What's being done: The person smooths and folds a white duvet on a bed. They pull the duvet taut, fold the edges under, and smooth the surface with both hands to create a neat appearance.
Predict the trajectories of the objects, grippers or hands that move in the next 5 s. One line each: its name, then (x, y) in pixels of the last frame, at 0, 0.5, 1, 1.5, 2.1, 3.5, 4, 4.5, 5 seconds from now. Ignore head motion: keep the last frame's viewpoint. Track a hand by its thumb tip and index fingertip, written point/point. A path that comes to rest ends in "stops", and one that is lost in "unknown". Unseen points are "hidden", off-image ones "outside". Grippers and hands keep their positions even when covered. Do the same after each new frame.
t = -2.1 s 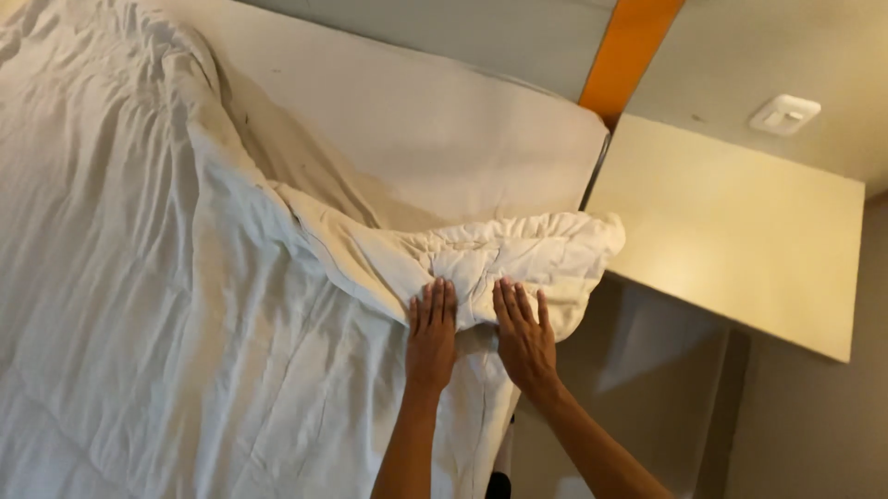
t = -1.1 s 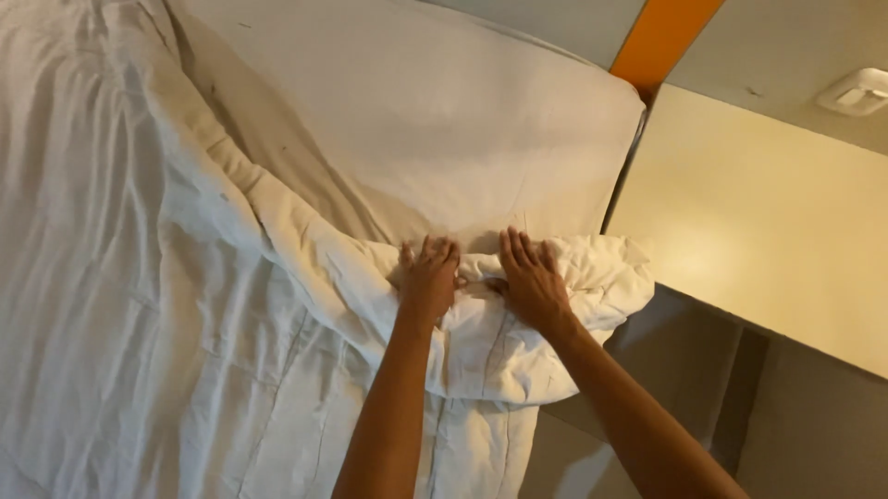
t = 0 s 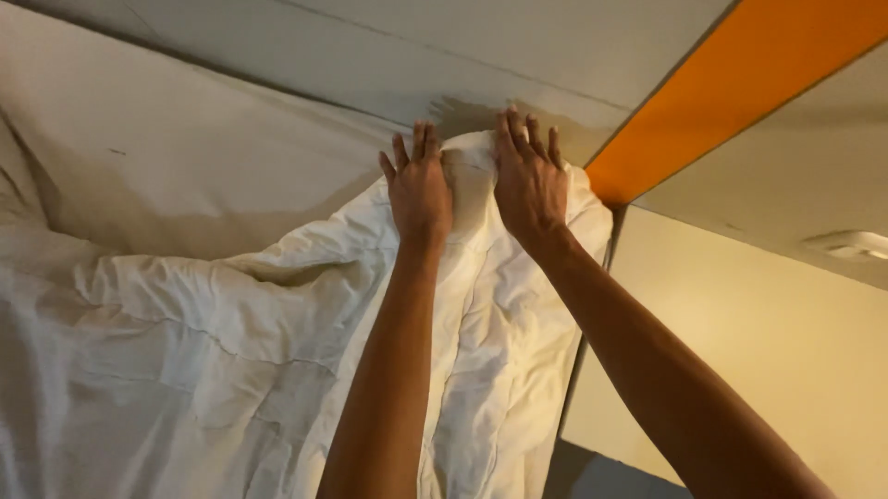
white quilted duvet: (250, 367) (284, 345) (256, 443) outside outside outside outside outside outside
left hand: (442, 160)/(428, 123) (452, 185)/(438, 144) (465, 289)/(450, 250) (499, 437)/(485, 397) (463, 454)/(443, 418) outside outside outside outside
right hand: (495, 155)/(503, 112) (457, 192)/(476, 148) (471, 294)/(491, 246) (501, 435)/(518, 378) (458, 434)/(503, 376) outside outside outside outside

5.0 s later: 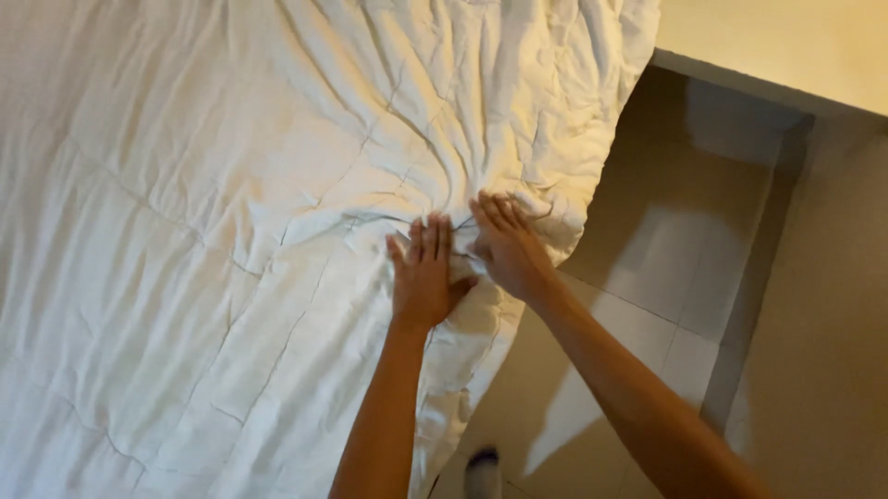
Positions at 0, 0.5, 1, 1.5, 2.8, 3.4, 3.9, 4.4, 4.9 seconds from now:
white quilted duvet: (271, 215) (235, 225) (201, 221) (165, 160) (88, 228) (57, 225) (45, 266) (8, 327) (1, 325)
left hand: (474, 268)/(444, 212) (446, 276)/(418, 234) (438, 264)/(417, 222) (410, 249)/(406, 212) (354, 310)/(322, 259) (319, 291)/(320, 264) (312, 311)/(316, 285) (291, 373)/(248, 320) (284, 364)/(272, 335)
right hand: (478, 238)/(481, 193) (448, 271)/(453, 219) (447, 272)/(439, 236) (422, 250)/(423, 216) (347, 312)/(341, 267) (342, 288)/(329, 266) (332, 325)/(311, 299) (276, 373)/(263, 331) (297, 360)/(277, 336)

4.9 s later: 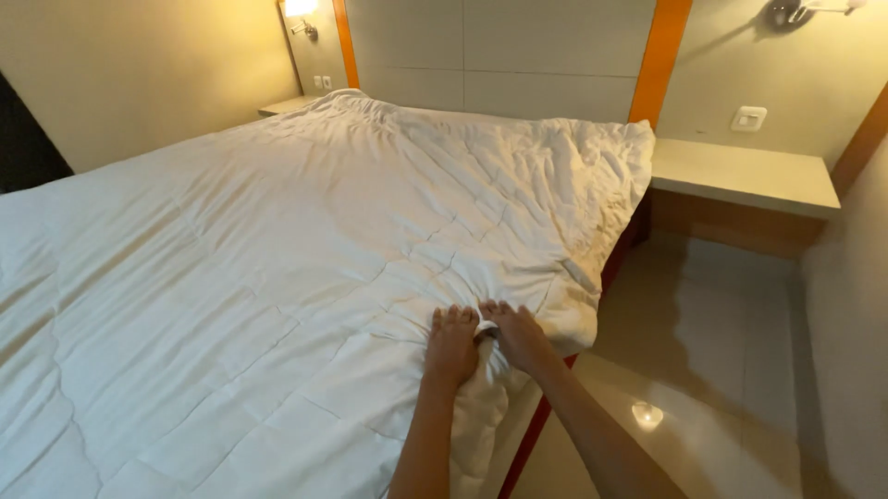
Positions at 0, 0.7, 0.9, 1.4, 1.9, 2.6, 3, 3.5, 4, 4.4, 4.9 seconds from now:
white quilted duvet: (305, 256) (284, 261) (283, 267) (283, 266) (299, 275) (273, 314) (244, 330) (230, 333) (190, 374) (198, 377) (77, 476)
left hand: (485, 333)/(474, 311) (484, 357)/(462, 310) (476, 386)/(437, 325) (457, 362)/(436, 322) (455, 370)/(446, 336) (494, 399)/(499, 362) (410, 414)/(409, 367) (399, 395)/(393, 369) outside/(333, 432) outside/(327, 466) outside
right hand: (496, 329)/(483, 307) (492, 346)/(479, 308) (460, 366)/(455, 323) (449, 359)/(445, 319) (457, 369)/(448, 333) (525, 410)/(512, 385) (427, 427)/(434, 370) (435, 394)/(417, 363) (392, 471)/(391, 411) outside/(364, 465) outside

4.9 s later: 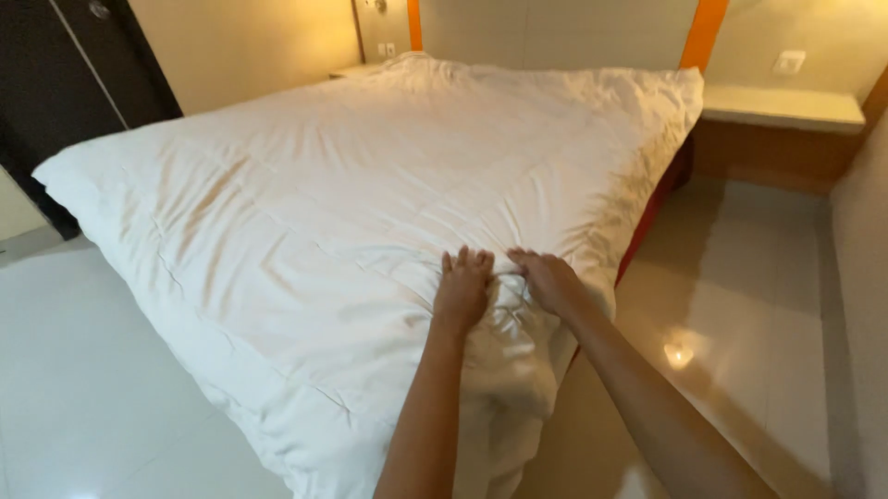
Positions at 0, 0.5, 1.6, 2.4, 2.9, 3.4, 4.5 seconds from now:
white quilted duvet: (368, 201) (366, 185) (354, 185) (377, 181) (376, 189) (378, 206) (357, 208)
left hand: (492, 277)/(488, 252) (464, 284)/(447, 244) (454, 308)/(440, 247) (418, 330)/(433, 317) (422, 362)/(412, 301) (388, 385)/(394, 352) (294, 391)/(329, 344)
right hand: (520, 264)/(508, 247) (461, 279)/(472, 235) (451, 311)/(454, 255) (464, 333)/(439, 306) (433, 352)/(411, 298) (428, 383)/(402, 343) (339, 399)/(332, 353)

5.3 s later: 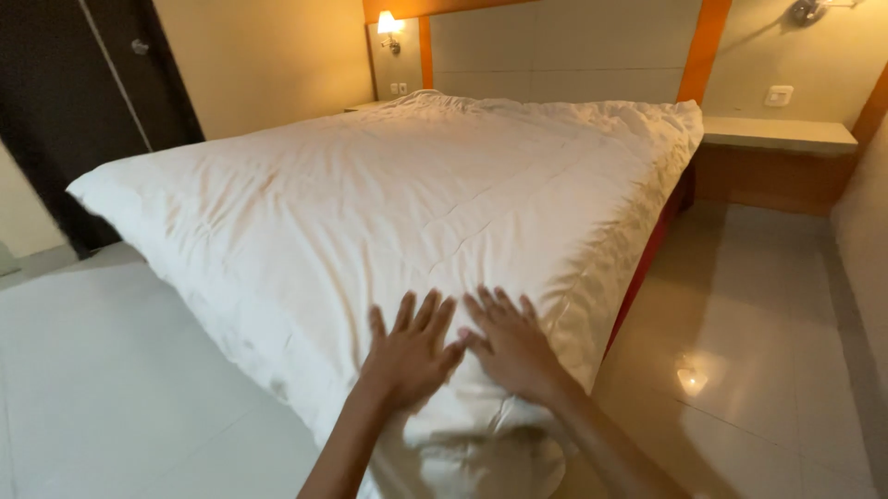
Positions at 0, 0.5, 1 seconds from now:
white quilted duvet: (409, 215) (444, 110) (402, 9)
left hand: (463, 340)/(447, 299) (476, 304)/(462, 256) (564, 140)/(536, 117)

